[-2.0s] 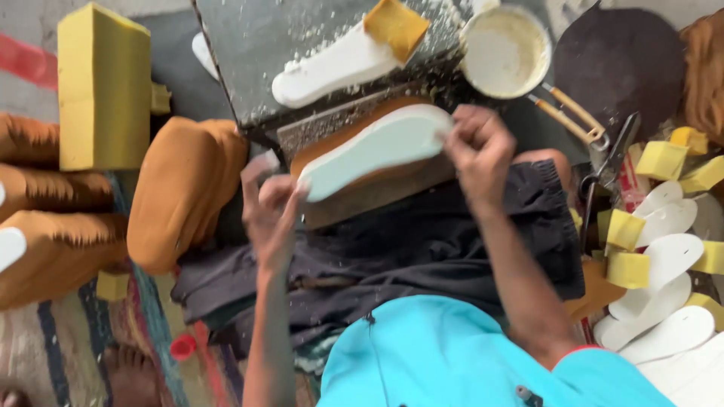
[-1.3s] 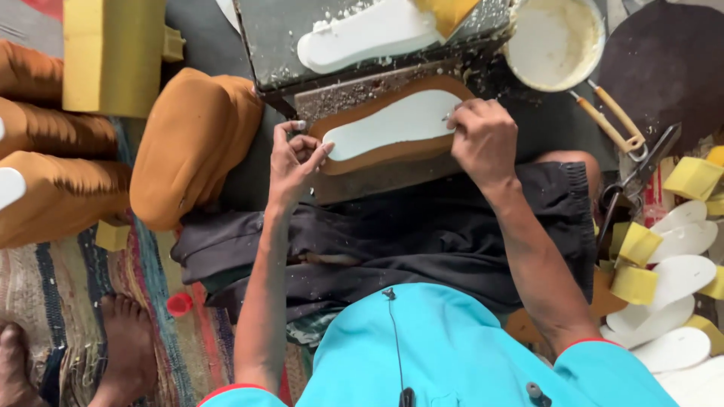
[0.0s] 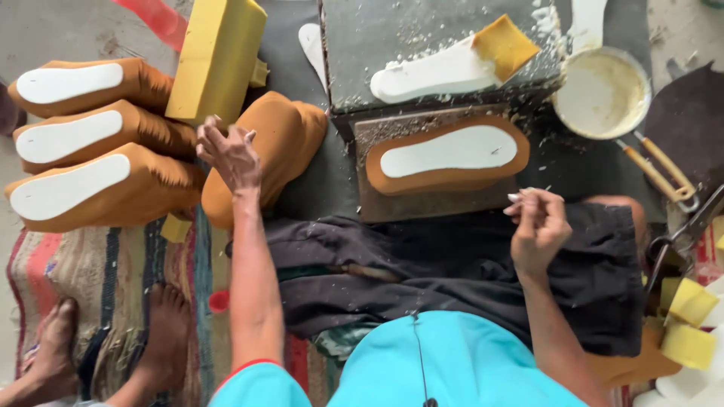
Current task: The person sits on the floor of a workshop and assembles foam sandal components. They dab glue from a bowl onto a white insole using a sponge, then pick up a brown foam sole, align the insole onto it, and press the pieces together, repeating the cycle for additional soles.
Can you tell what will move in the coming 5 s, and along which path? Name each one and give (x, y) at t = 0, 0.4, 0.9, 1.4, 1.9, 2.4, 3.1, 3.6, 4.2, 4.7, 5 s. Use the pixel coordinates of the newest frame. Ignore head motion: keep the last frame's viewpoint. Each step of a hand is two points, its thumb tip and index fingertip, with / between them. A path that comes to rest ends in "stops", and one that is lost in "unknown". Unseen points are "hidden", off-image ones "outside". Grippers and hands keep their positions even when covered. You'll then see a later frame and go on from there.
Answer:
yellow glue sponge: (505, 47) (505, 47) (505, 47) (505, 47) (505, 47) (505, 47) (664, 57) (625, 93) (449, 56) (509, 19) (495, 42)
white insole: (439, 71) (439, 71) (439, 71) (439, 71) (439, 71) (439, 71) (481, 62) (491, 54) (466, 51) (450, 66) (466, 66)
brown foam sole: (251, 158) (262, 148) (262, 141) (416, 228) (457, 155) (459, 151) (466, 148) stops
left hand: (249, 130)/(236, 124) (258, 134)/(238, 129) (273, 132)/(266, 122) (374, 251)/(382, 208) (372, 157)/(372, 143) (371, 158)/(364, 146) (400, 100)/(395, 84) (400, 106)/(399, 90) (390, 101)/(396, 89) (396, 109)/(396, 99) (521, 41)/outside
right hand: (532, 195)/(526, 194) (464, 204)/(466, 205) (442, 272)/(446, 270) (477, 225)/(476, 212) (511, 160)/(516, 153) (561, 184)/(567, 193) (621, 83)/(650, 71) (604, 115)/(619, 103) (442, 87)/(439, 57) (502, 54)/(496, 38) (475, 76)/(489, 44)

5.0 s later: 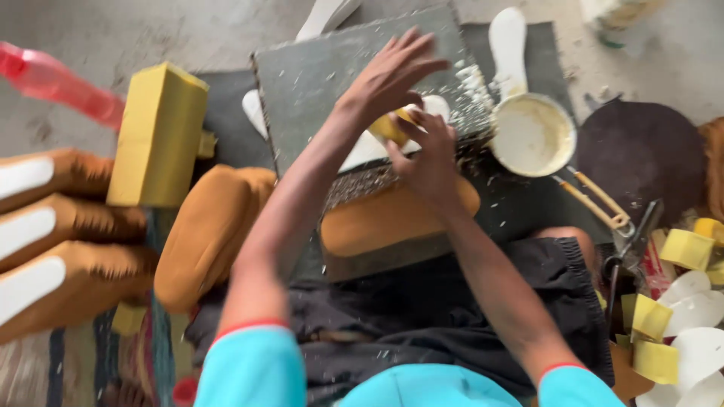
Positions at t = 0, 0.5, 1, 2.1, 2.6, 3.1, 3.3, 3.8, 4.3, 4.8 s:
yellow glue sponge: (393, 125) (391, 165) (477, 127) (409, 126) stops
white insole: (379, 138) (377, 134) (376, 138) (387, 210) (391, 209) (397, 206) (396, 207) (386, 207) stops
left hand: (423, 106)/(445, 65) (327, 164)/(339, 132) (316, 166)/(320, 158) (322, 233)/(298, 215) (335, 230)/(315, 215) (344, 227)/(326, 204) (348, 237)/(352, 198) (278, 251)/(259, 234) (202, 206)/(177, 200) (202, 205)/(187, 199)
right hand: (390, 144)/(394, 116) (388, 196)/(381, 165) (475, 147)/(483, 121) (444, 195)/(451, 184) (445, 216)/(433, 207) (442, 236)/(413, 207) (441, 238)/(411, 208) unknown

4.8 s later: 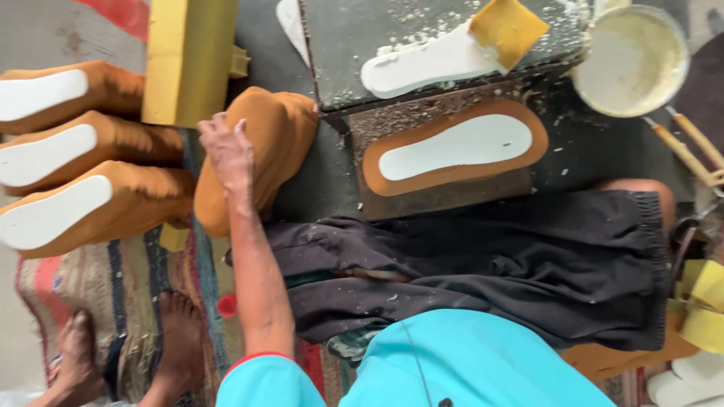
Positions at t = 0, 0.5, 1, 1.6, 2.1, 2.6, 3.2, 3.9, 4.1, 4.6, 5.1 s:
yellow glue sponge: (508, 32) (508, 32) (508, 32) (508, 32) (508, 32) (508, 32) (622, 61) (523, 33) (463, 22) (465, 47) (450, 101)
white insole: (432, 61) (432, 61) (432, 61) (432, 61) (432, 61) (432, 61) (468, 55) (438, 63) (429, 63) (441, 68) (445, 59)
brown foam sole: (238, 161) (232, 160) (438, 248) (451, 147) (433, 150) (447, 161) stops
left hand: (239, 122)/(222, 114) (227, 118)/(220, 117) (394, 231)/(414, 232) (377, 155)/(367, 134) (351, 162)/(344, 150) (357, 136)/(339, 115) (374, 104)/(366, 71) (369, 117)/(365, 87) (376, 122)/(371, 88) (502, 12)/outside (362, 89)/(380, 48)
right hand: (649, 294)/(672, 269) (605, 328)/(662, 287) (469, 237)/(511, 178) (521, 128)/(532, 118) (491, 136)/(516, 127) (482, 60)/(527, 23) (615, 75)/(623, 54) (519, 53)/(497, 29) (453, 72)/(427, 37) (451, 75)/(461, 47) (439, 133)/(439, 95)

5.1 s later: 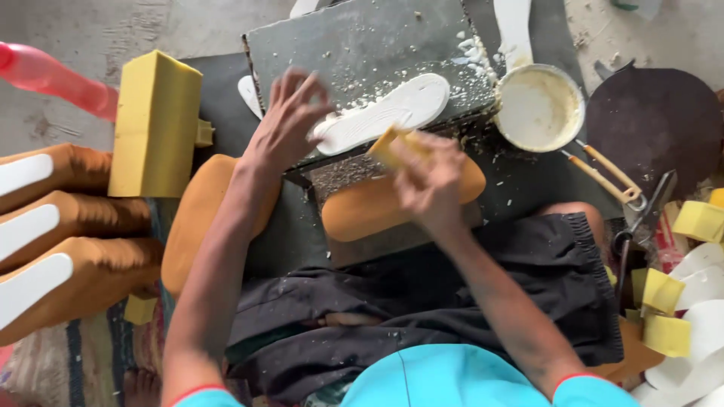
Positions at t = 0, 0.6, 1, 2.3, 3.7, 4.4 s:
yellow glue sponge: (395, 148) (496, 98) (492, 80) stops
white insole: (384, 115) (384, 118) (385, 120) (394, 188) (405, 184) (421, 191)
brown foam sole: (201, 224) (201, 224) (201, 224) (201, 224) (201, 224) (239, 176)
left hand: (325, 145)/(337, 111) (320, 148)/(327, 132) (364, 109)/(362, 94) (331, 211)/(309, 194) (346, 215)/(366, 201) (264, 201)/(257, 196)
right hand: (393, 176)/(386, 144) (486, 109)/(499, 86) (399, 167)/(397, 151) (455, 177)/(461, 163) (440, 219)/(411, 188) (485, 217)/(466, 184)

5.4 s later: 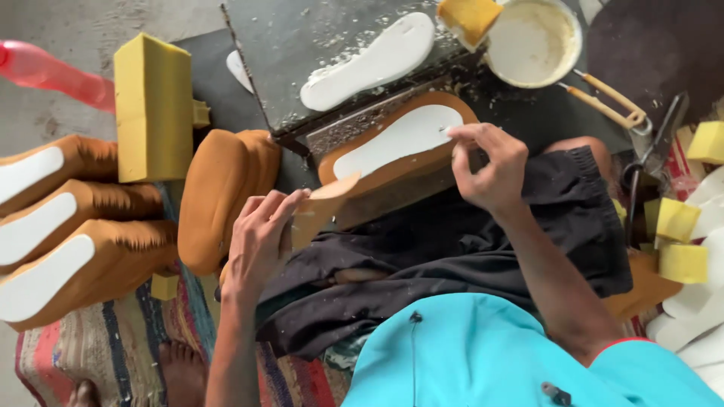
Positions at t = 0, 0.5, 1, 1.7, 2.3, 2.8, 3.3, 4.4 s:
yellow glue sponge: (468, 18) (468, 18) (468, 18) (469, 11) (319, 53) (439, 20) (369, 57) (380, 17)
white insole: (398, 140) (377, 139) hidden hidden hidden hidden hidden hidden
white insole: (369, 63) (369, 63) (369, 63) (363, 65) (355, 80) (360, 74) (346, 87) (351, 76)
brown foam sole: (303, 217) (395, 167) (385, 141) (382, 155) stops
left hand: (288, 224)/(305, 190) (341, 223)/(339, 194) (322, 180)/(312, 164) (313, 116)/(310, 102) (318, 118)/(314, 115) (317, 110)/(305, 101) (313, 123)/(300, 104) (304, 122)/(315, 103)
right hand: (458, 144)/(453, 130) (453, 150)/(451, 136) (435, 119)/(451, 110) (469, 33)/(475, 5) (343, 45)/(315, 61) (466, 26)/outside (383, 78)/(359, 59) (381, 32)/(375, 22)

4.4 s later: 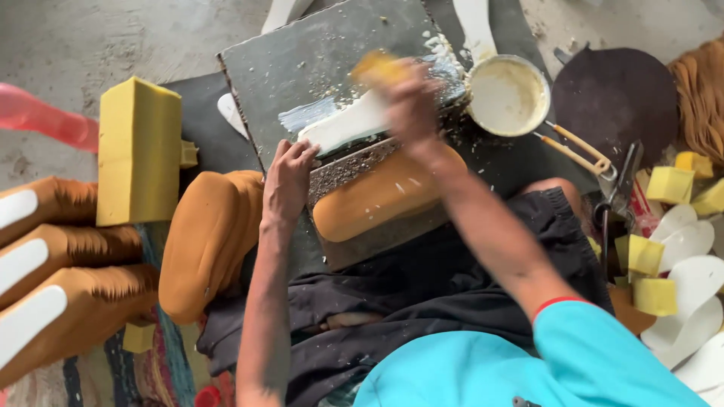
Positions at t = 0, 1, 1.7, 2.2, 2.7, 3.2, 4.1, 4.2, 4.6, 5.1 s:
yellow glue sponge: (381, 71) (419, 77) (361, 126) (378, 101) (412, 77) (406, 99) (399, 103) stops
white insole: (353, 121) (357, 125) (374, 112) (353, 122) (359, 127) (318, 176) (377, 193) (377, 195) (381, 188) (381, 187)
left hand: (308, 164)/(319, 146) (319, 133)/(321, 114) (382, 101)/(414, 48) (304, 169)/(310, 146) (306, 167)/(305, 158) (246, 228)/(239, 214) (318, 222)/(296, 208) (320, 222)/(298, 209) (324, 211)/(304, 202) (326, 209)/(306, 198)
right hand: (382, 83)/(376, 75) (414, 101)/(409, 77) (364, 150)/(369, 122) (385, 120)/(373, 108) (409, 94)/(414, 72) (384, 131)/(389, 94) (430, 176)/(440, 161) (428, 173)/(441, 160) (436, 187)/(425, 181) (434, 206)/(398, 182)

